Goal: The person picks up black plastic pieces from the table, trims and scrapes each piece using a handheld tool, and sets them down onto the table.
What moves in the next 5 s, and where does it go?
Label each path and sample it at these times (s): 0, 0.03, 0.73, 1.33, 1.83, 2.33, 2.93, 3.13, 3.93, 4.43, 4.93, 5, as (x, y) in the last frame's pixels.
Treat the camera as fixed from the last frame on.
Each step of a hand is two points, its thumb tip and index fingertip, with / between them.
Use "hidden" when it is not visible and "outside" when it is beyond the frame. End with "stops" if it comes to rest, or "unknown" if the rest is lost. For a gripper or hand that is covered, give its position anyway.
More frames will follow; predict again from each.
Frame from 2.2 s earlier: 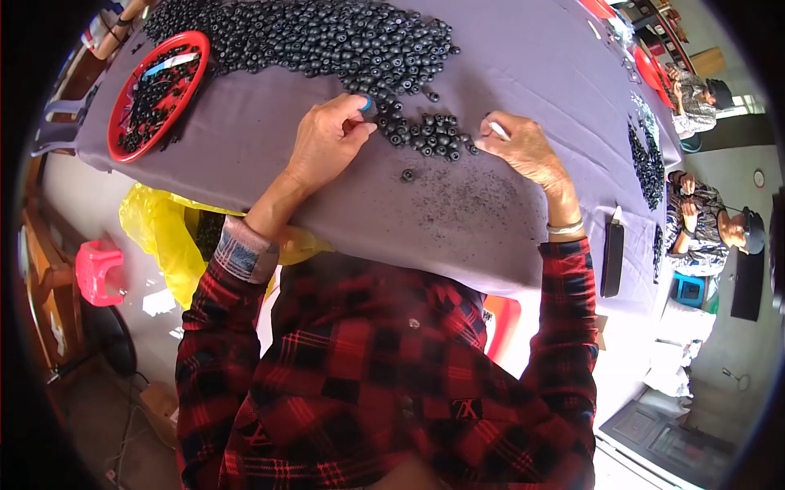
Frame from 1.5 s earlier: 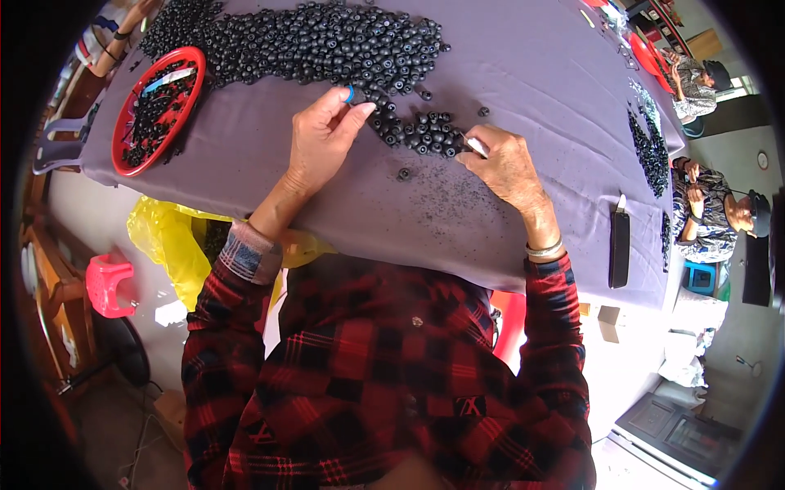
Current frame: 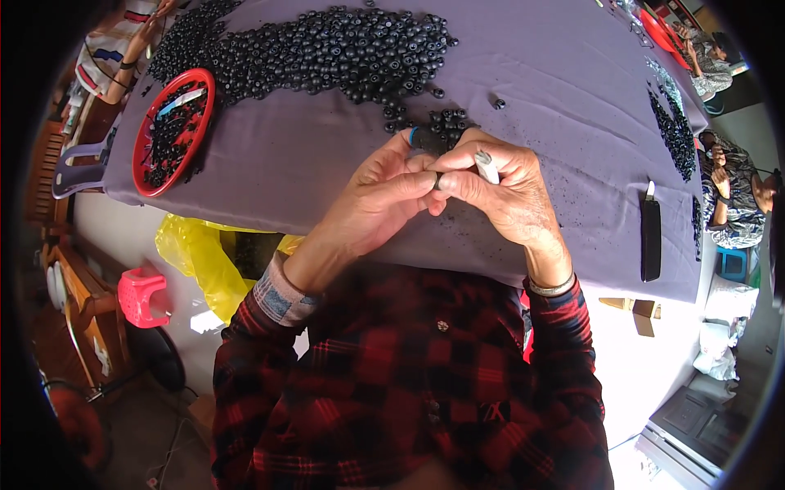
white-handled trimming knife: (487, 167) (487, 164) (452, 179) (494, 152) (467, 202) (467, 191) (438, 195) (437, 193) (465, 193) (472, 183) (503, 100) (503, 100)
black plastic bead: (438, 180) (438, 180) (429, 162) (429, 172) (428, 186) (426, 200) (418, 178) (418, 177) (429, 187) (430, 207) (390, 174) (385, 170)
black plastic bead: (498, 103) (498, 103) (498, 103) (498, 103) (498, 103) (498, 103) (498, 103) (498, 103) (498, 103) (498, 103) (474, 131) (470, 135)
left hand: (432, 175)/(437, 137) (432, 175)/(437, 138) (417, 158)/(420, 131) (427, 169)/(430, 130) (429, 199)/(442, 159) (424, 191)/(435, 158) (408, 176)/(415, 139) (407, 174)/(415, 138) (418, 186)/(421, 141) (424, 199)/(433, 164) (346, 135)/(338, 119) (341, 134)/(332, 118)
right hand: (441, 181)/(436, 172) (442, 178)/(435, 171) (441, 189)/(445, 160) (475, 169)/(475, 143) (428, 204)/(430, 198) (433, 194)/(432, 190) (433, 204)/(435, 189) (426, 203)/(432, 187) (437, 195)/(442, 176) (449, 180)/(452, 175) (496, 107)/(498, 97) (495, 109)/(498, 98)

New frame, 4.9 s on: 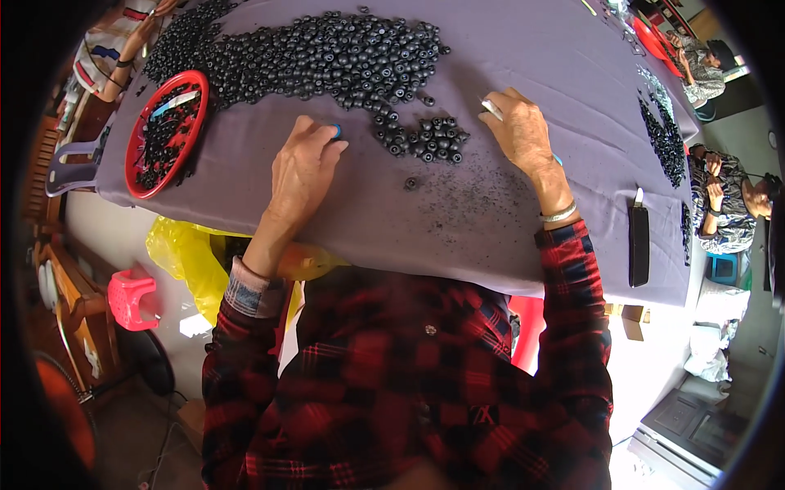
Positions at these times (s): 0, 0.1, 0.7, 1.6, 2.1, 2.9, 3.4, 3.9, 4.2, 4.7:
white-handled trimming knife: (493, 109) (492, 109) (454, 195) (474, 175) (433, 204) (430, 204) (484, 167) (452, 238) (460, 176) (441, 192)
black plastic bead: (384, 187) (380, 183) (332, 145) stops
black plastic bead: (463, 139) (459, 143) (419, 191) (414, 193) (411, 188) (411, 193) (422, 206) (418, 257) hidden hidden
left hand: (337, 142)/(329, 127) (333, 142)/(323, 125) (410, 185)/(409, 169) (407, 188)/(419, 165) (399, 178)/(410, 159) (403, 186)/(409, 164) (419, 204)/(427, 174) (418, 247)/(433, 214) (357, 197)/(349, 168) (350, 161)/(341, 144)
right hand: (485, 116)/(488, 106) (484, 118)/(488, 107) (409, 207)/(420, 183) (445, 182)/(448, 173) (421, 212)/(425, 194) (417, 213)/(423, 196) (478, 163)/(474, 160) (420, 238)/(428, 234) (443, 181)/(452, 172) (418, 194)/(424, 178)

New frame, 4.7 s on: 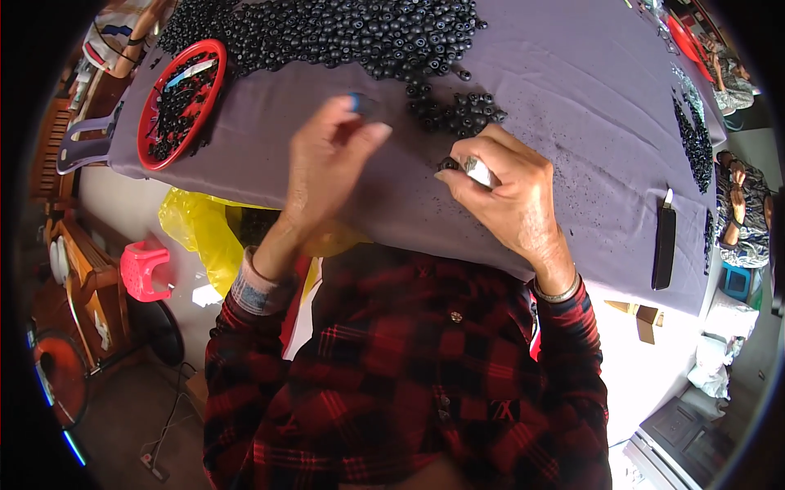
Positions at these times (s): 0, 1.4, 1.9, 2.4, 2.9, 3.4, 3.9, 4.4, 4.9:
white-handled trimming knife: (478, 171) (466, 193) (455, 191) (497, 186) (483, 221) (523, 146) (501, 164) (486, 202) (486, 190)
black plastic bead: (448, 164) (440, 176) (440, 181) (449, 192) hidden hidden hidden (339, 104) (339, 104)
black plastic bead: hidden (495, 137) (495, 137) (495, 137) (495, 137) (483, 147) (472, 157) (456, 193) (448, 193)
left hand: (380, 131)/(371, 114) (431, 166)/(440, 141) (433, 174)/(438, 144) (439, 188)/(448, 145) (440, 222)/(458, 184) (387, 166)/(387, 142) (377, 135)/(363, 120) (445, 186)/(449, 158) (444, 186)/(453, 163)
right hand: (453, 172)/(461, 155) (453, 200)/(457, 183) (443, 203)/(453, 193) (460, 202)/(463, 169) (442, 226)/(449, 220) (508, 147)/(515, 140) (473, 165)/(485, 148) (446, 205)/(455, 186) (447, 202)/(453, 190)

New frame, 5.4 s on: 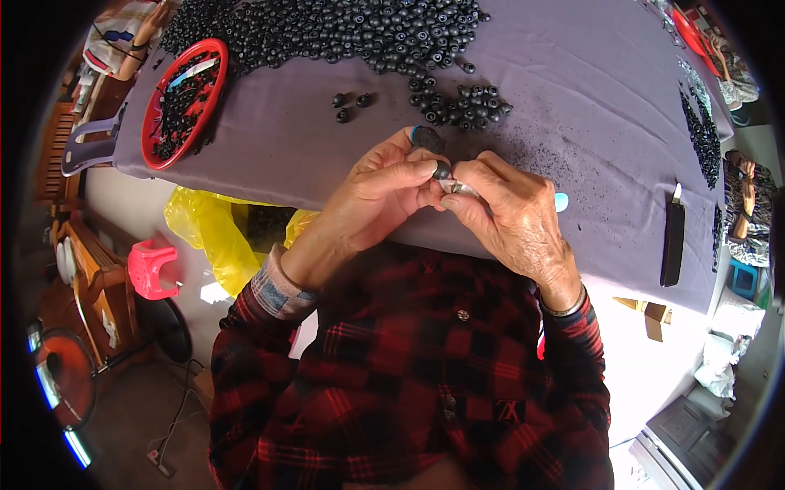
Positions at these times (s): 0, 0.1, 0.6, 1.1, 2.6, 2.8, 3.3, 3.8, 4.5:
white-handled trimming knife: (462, 187) (461, 186) (489, 151) (471, 203) (508, 168) (501, 169) (494, 174) (490, 161) (501, 125)
black plastic bead: (442, 170) (441, 169) (459, 217) hidden (361, 129) stops
black plastic bead: hidden hidden hidden hidden (458, 164) (457, 165) (448, 178) (445, 163) (468, 208)
left hand: (430, 162)/(439, 145) (429, 161)/(438, 145) (448, 195)/(458, 171) (442, 189)/(451, 163) (444, 151)/(456, 140) (450, 150)/(450, 139) (440, 170)/(449, 144) (439, 154)/(445, 138) (459, 194)/(465, 171)
right hand: (450, 198)/(459, 183) (443, 199)/(461, 188) (476, 156)/(486, 152) (443, 208)/(450, 191) (465, 172)/(461, 149) (456, 172)/(459, 147) (448, 186)/(452, 170) (473, 165)/(475, 154) (496, 137)/(497, 127)

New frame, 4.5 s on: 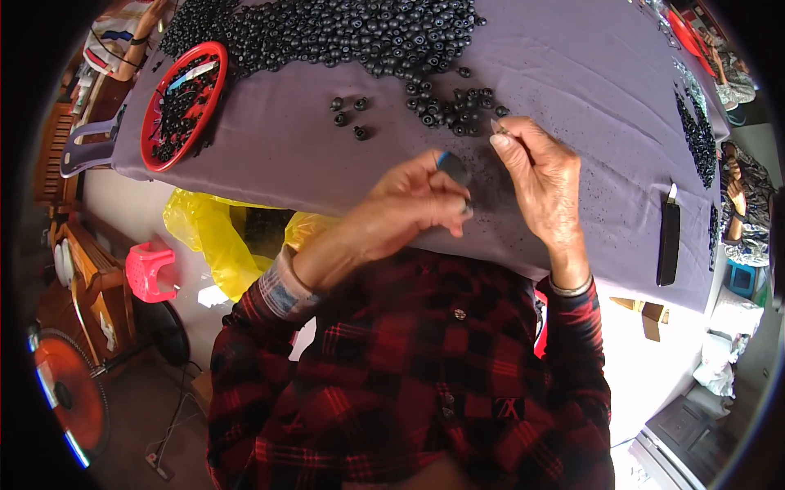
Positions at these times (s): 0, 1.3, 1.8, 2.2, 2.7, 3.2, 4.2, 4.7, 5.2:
white-handled trimming knife: (498, 127) (493, 137) (490, 177) (489, 186) (502, 161) (463, 183) (477, 198) (492, 140) (488, 154)
black plastic bead: (465, 208) hidden (350, 107) stops
black plastic bead: hidden (474, 132) (456, 172) (455, 184) (451, 182) (443, 168) hidden hidden hidden
left hand: (456, 195)/(462, 173) (367, 115)/(350, 100) (449, 171)/(450, 147) (446, 175)/(453, 158) (445, 173)/(453, 149) (433, 162)/(439, 137) (443, 188)/(453, 152) (402, 173)/(399, 149) (382, 128)/(372, 115)
right hand: (493, 139)/(494, 130) (475, 144)/(481, 125) (457, 181)/(457, 159) (451, 194)/(459, 173) (465, 169)/(464, 165) (453, 193)/(459, 173) (448, 204)/(452, 183) (480, 147)/(487, 137) (456, 159)/(460, 142)

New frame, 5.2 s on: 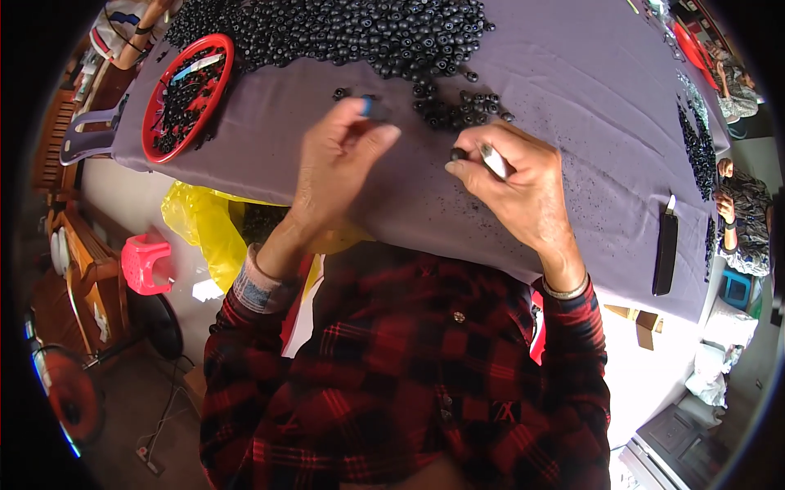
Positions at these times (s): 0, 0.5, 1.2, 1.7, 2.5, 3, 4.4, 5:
white-handled trimming knife: (493, 160) (494, 193) (488, 192) (485, 185) (463, 195) (514, 148) (473, 134) (490, 197)
black plastic bead: (457, 156) (460, 189) (453, 189) (448, 174) (450, 184) (457, 190) hidden (360, 111)
black plastic bead: hidden hidden hidden hidden hidden hidden (453, 133) (455, 190)
left hand: (388, 130)/(378, 116) (447, 179)/(460, 157) (440, 186)/(450, 165) (438, 169)/(445, 148) (439, 172)/(448, 153) (447, 194)/(458, 162) (384, 133)/(368, 115) (446, 185)/(457, 149)
right hand: (460, 164)/(465, 147) (448, 201)/(457, 173) (450, 199)/(454, 185) (467, 192)/(470, 177) (449, 207)/(465, 189) (506, 151)/(508, 147) (456, 141)/(466, 125) (448, 206)/(455, 175)

